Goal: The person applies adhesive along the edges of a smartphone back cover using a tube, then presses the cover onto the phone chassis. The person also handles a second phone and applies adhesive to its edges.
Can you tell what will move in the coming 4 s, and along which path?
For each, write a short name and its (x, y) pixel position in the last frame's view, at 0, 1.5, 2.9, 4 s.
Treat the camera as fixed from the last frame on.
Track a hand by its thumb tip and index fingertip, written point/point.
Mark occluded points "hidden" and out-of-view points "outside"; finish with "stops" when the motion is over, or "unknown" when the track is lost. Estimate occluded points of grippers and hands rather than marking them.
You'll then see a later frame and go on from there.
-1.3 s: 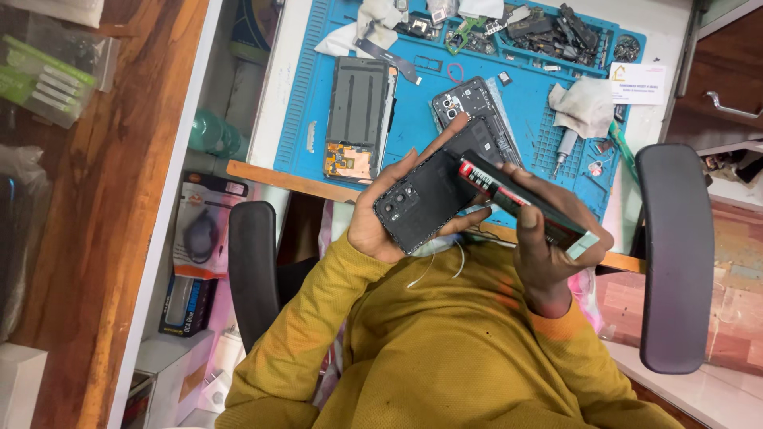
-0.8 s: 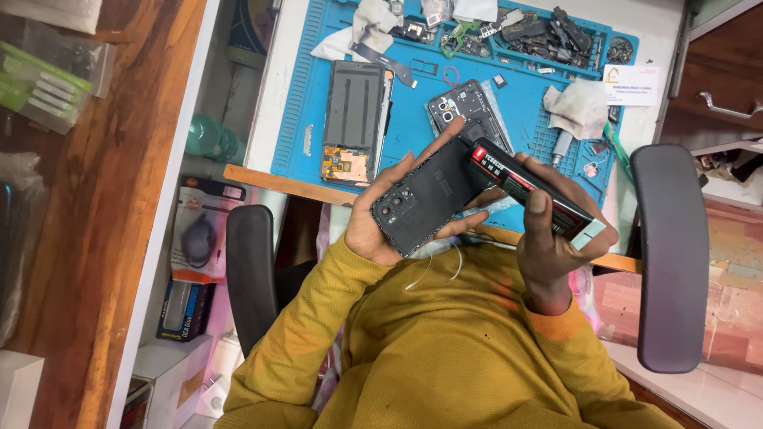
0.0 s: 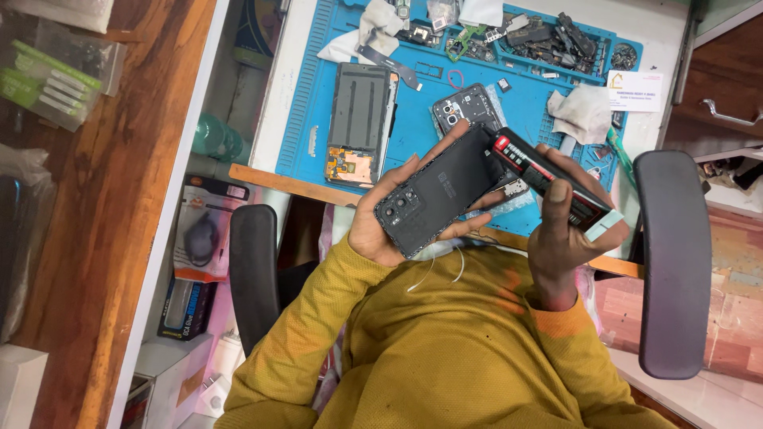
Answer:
black phone back cover with gold floral pattern: (438, 191) (443, 194) (310, 122) (345, 133)
black and red adhesive tube: (551, 182) (597, 155) (374, 176) (417, 187)
left hand: (410, 152)/(462, 124) (413, 193)/(455, 119) (404, 197)/(388, 167) (432, 212)/(415, 171)
right hand: (558, 181)/(559, 155) (662, 170)/(608, 141) (432, 172)/(429, 149) (447, 144)/(450, 103)

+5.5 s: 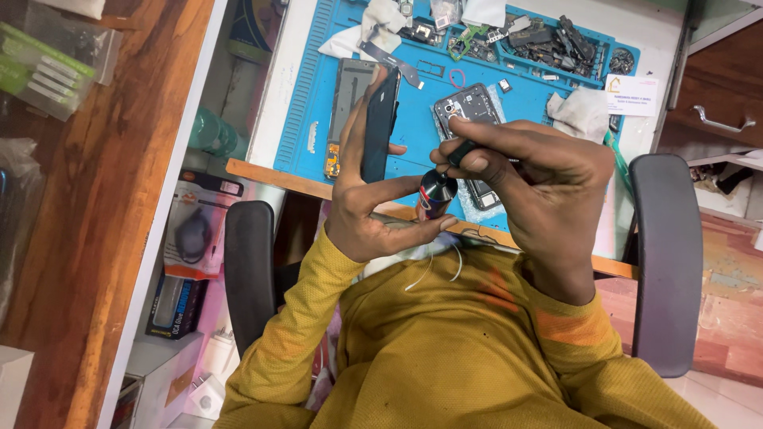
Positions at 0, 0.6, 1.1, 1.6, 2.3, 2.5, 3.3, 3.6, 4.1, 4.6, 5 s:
black phone back cover with gold floral pattern: (379, 129) (388, 130) (376, 128) (349, 138) (523, 243) (537, 280) (583, 92) (559, 96) (571, 99) (582, 102) (598, 89)
black and red adhesive tube: (435, 197) (450, 201) (453, 181) (430, 146) (454, 140) stops
small black tube cap: (460, 153) (449, 182) (443, 164) (440, 83) (430, 77) stops
smartphone chassis with battery and screen: (477, 141) (477, 141) (477, 141) (477, 141) (477, 141) (477, 141) (477, 141) (477, 141) (486, 154) (488, 150) (499, 154)
left hand: (449, 218)/(437, 180) (460, 225)/(445, 184) (446, 207)/(430, 178) (340, 157)/(329, 83) (510, 323)/(526, 205) (535, 377)/(588, 232) (466, 107)/(438, 101) (478, 109)/(444, 102) (482, 107)/(448, 110) (503, 135)/(462, 104) (463, 116)/(474, 87)
right hand: (467, 148)/(463, 121) (457, 179)/(451, 154) (440, 194)/(447, 133) (416, 112)/(440, 63) (533, 193)/(487, 230) (548, 263)/(486, 265) (602, 133)/(555, 102) (587, 129)/(539, 111) (607, 131)/(548, 111) (611, 138)/(558, 114) (579, 157)/(596, 107)

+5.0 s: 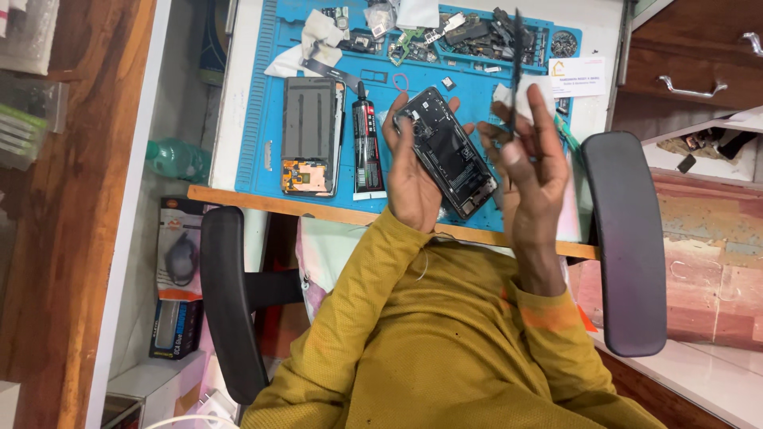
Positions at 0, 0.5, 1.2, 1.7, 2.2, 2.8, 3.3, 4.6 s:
black phone back cover with gold floral pattern: (516, 79) (435, 124) (422, 134) (421, 142) (421, 163) (421, 189) (423, 198) (421, 166)
smartphone chassis with battery and screen: (445, 153) (415, 131) (421, 137) (423, 144) (425, 163) (428, 186) (430, 196) (426, 166)
left hand: (398, 122)/(410, 92) (335, 109)/(371, 64) (333, 126)/(378, 81) (344, 141)/(382, 93) (323, 175)/(375, 114) (314, 224)/(394, 125) (319, 235)/(410, 132) (380, 189)/(371, 86)
right hand: (505, 148)/(524, 96) (431, 185)/(482, 108) (420, 195)/(472, 116) (425, 206)/(482, 130) (427, 231)/(497, 157) (420, 252)/(503, 173) (421, 256)/(504, 179) (422, 257)/(483, 158)

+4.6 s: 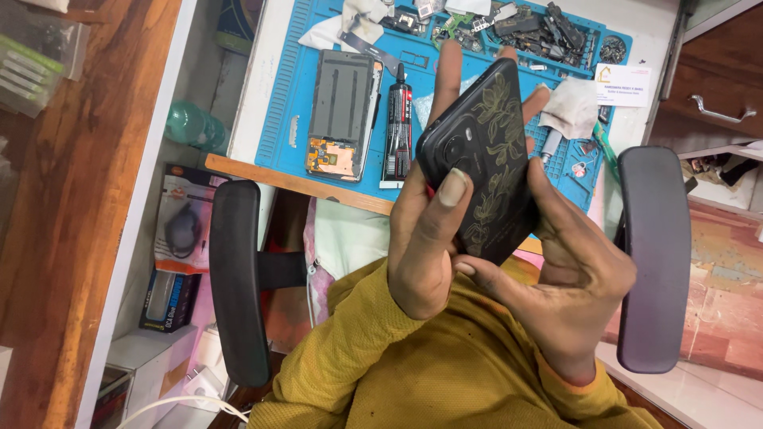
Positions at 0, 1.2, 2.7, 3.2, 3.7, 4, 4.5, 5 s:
black phone back cover with gold floral pattern: (483, 161) (463, 151) (435, 147) (459, 131) (456, 129) (452, 130) (458, 126) (463, 125)
smartphone chassis with battery and screen: (479, 161) (461, 151) (435, 147) (459, 131) (456, 129) (452, 130) (458, 126) (463, 125)
left hand: (460, 180)/(440, 69) (439, 157)/(433, 65) (357, 111)/(394, 34) (439, 199)/(442, 131) (448, 224)/(443, 151) (446, 225)/(440, 151) (433, 187)/(431, 141) (429, 165)/(446, 153)
right hand: (463, 256)/(542, 159) (456, 251)/(512, 146) (534, 214)/(512, 166) (550, 211)/(530, 167) (541, 212)/(523, 169) (544, 212)/(520, 171) (538, 212)/(516, 169) (547, 214)/(525, 171)

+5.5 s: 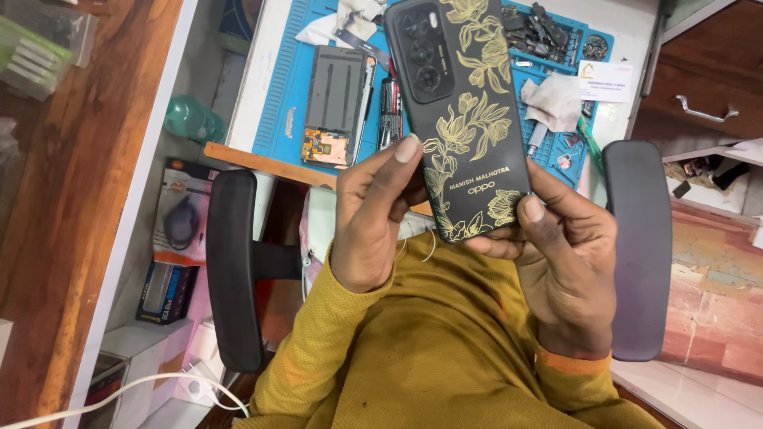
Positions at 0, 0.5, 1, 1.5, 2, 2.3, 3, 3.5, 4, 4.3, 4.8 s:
black phone back cover with gold floral pattern: (458, 114) (459, 111) (419, 130) (401, 129) (422, 135) (437, 151) (480, 185) (472, 180) (549, 229) (534, 234) (552, 261)
smartphone chassis with battery and screen: (458, 114) (459, 111) (419, 130) (401, 129) (422, 135) (437, 151) (480, 185) (472, 180) (549, 229) (534, 234) (553, 253)
left hand: (400, 153)/(438, 166) (429, 157)/(447, 145) (417, 121)/(445, 79) (395, 122)/(423, 86) (442, 134)/(471, 111) (457, 159)/(496, 124) (505, 207)/(535, 166) (477, 175)/(519, 132) (558, 258)/(549, 206) (539, 263)/(532, 215) (518, 281)/(525, 238)
right hand: (534, 200)/(513, 160) (520, 200)/(509, 155) (449, 235)/(480, 166) (434, 240)/(471, 154) (456, 249)/(486, 169) (487, 255)/(497, 184) (540, 243)/(523, 256) (530, 281)/(534, 261) (617, 212)/(604, 188) (630, 211)/(582, 211) (653, 243)/(591, 229)

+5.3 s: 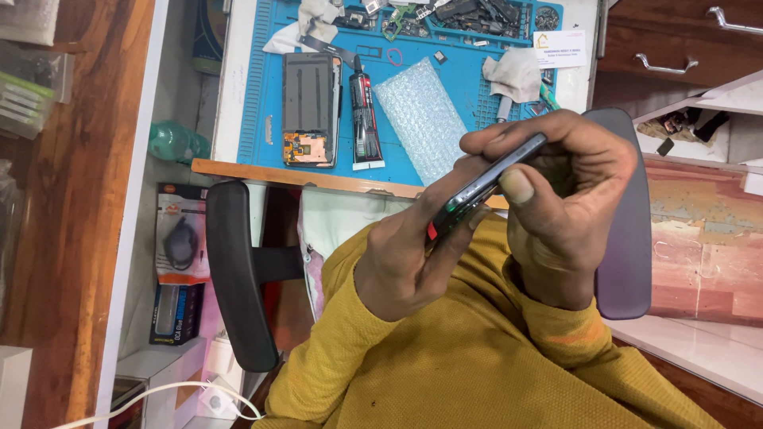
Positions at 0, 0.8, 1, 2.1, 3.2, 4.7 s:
black phone back cover with gold floral pattern: (486, 193) (470, 169) (446, 174) (418, 162) hidden hidden
smartphone chassis with battery and screen: (486, 185) (466, 165) (443, 174) (418, 162) (428, 135) (366, 165)
left hand: (476, 220)/(468, 166) (466, 202)/(450, 140) (457, 189)/(435, 137) (399, 174)/(390, 122) (422, 103)/(424, 65) (284, 145)/(387, 97)
right hand: (512, 173)/(504, 150) (467, 150)/(468, 126) (443, 128)/(439, 113) (434, 172)/(469, 85) (457, 145)/(428, 141) (474, 299)/(488, 294)

